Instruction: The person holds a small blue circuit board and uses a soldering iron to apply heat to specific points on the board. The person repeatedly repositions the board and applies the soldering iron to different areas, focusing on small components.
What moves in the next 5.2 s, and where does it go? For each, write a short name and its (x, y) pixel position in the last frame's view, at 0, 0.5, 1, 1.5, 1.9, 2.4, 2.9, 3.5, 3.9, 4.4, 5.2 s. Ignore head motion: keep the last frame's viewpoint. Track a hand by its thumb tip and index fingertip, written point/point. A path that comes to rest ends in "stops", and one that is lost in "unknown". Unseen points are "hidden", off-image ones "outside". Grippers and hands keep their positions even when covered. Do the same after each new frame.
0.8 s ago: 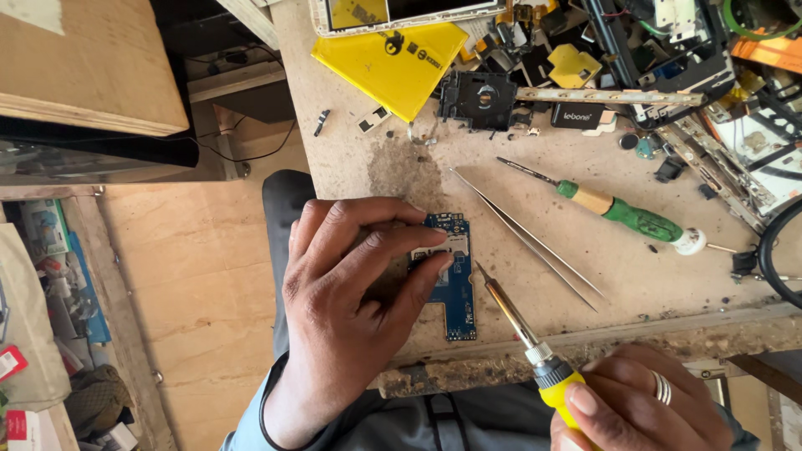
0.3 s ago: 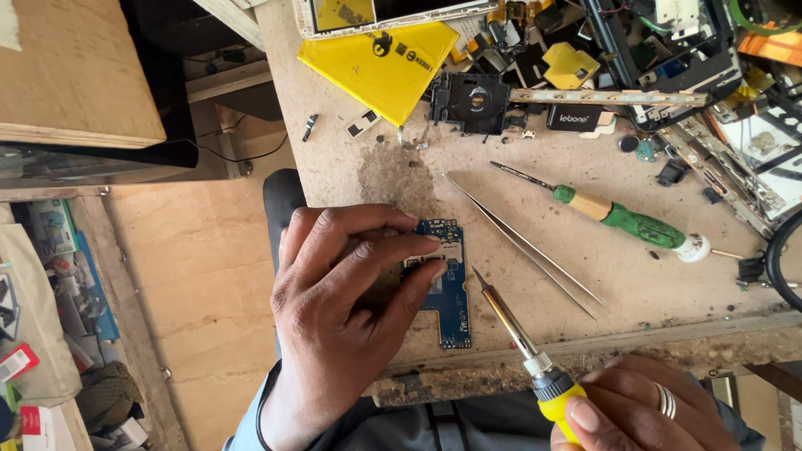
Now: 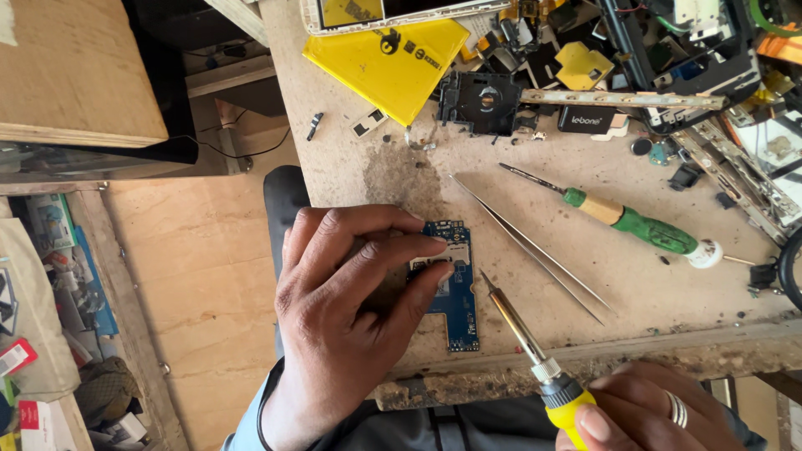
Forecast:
yellow-handled soldering iron: (546, 371) (541, 374) (539, 375) (544, 374) (543, 371) (538, 363) (535, 363) stops
right hand: (558, 419)/(576, 387) (557, 427)/(573, 390) (556, 435)/(575, 394) (557, 418)/(571, 395) (552, 429)/(566, 394) (550, 426)/(567, 387) (545, 426)/(564, 384) (552, 432)/(563, 387) (548, 430)/(564, 386) stops

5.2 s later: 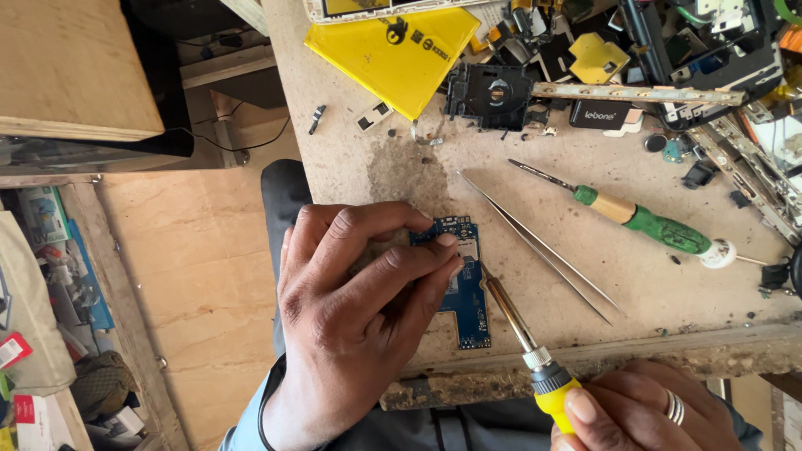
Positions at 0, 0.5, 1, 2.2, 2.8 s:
right hand: (552, 427)/(566, 383) (549, 426)/(562, 383) (550, 422)/(567, 380) (549, 416)/(564, 379) (546, 414)/(542, 387)

